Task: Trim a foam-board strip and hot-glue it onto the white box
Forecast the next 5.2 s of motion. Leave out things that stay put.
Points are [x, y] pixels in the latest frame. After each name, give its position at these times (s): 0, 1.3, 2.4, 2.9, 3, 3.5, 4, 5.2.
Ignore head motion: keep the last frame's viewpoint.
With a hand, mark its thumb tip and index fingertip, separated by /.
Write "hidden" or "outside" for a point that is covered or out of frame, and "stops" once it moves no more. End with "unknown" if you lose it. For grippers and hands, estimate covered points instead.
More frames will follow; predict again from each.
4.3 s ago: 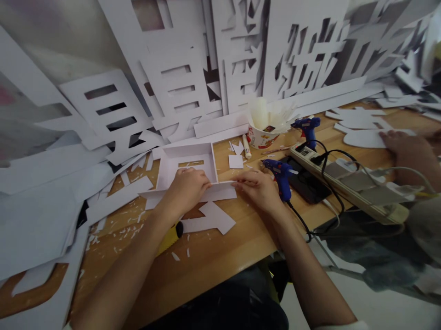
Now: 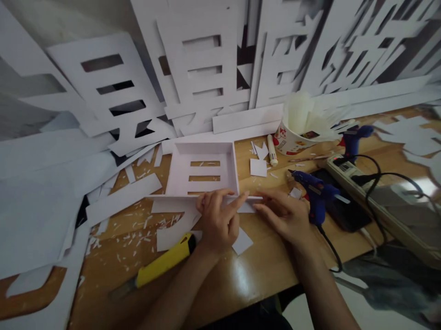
long white foam-board strip: [204, 203] [202, 205] [207, 198] [205, 196] [205, 195] [203, 194] [202, 206] [201, 208]
right hand: [257, 203]/[256, 193] [255, 201]/[253, 195] [267, 199]/[260, 192] unknown

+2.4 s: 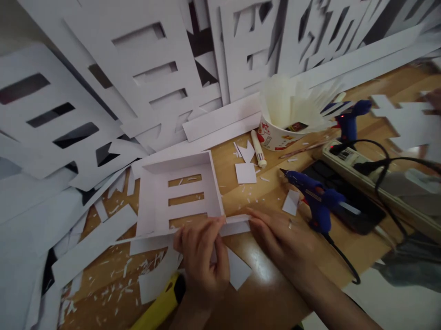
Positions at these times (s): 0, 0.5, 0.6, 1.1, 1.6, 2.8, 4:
long white foam-board strip: [183, 236] [181, 232] [181, 231] [180, 228] [182, 242] stops

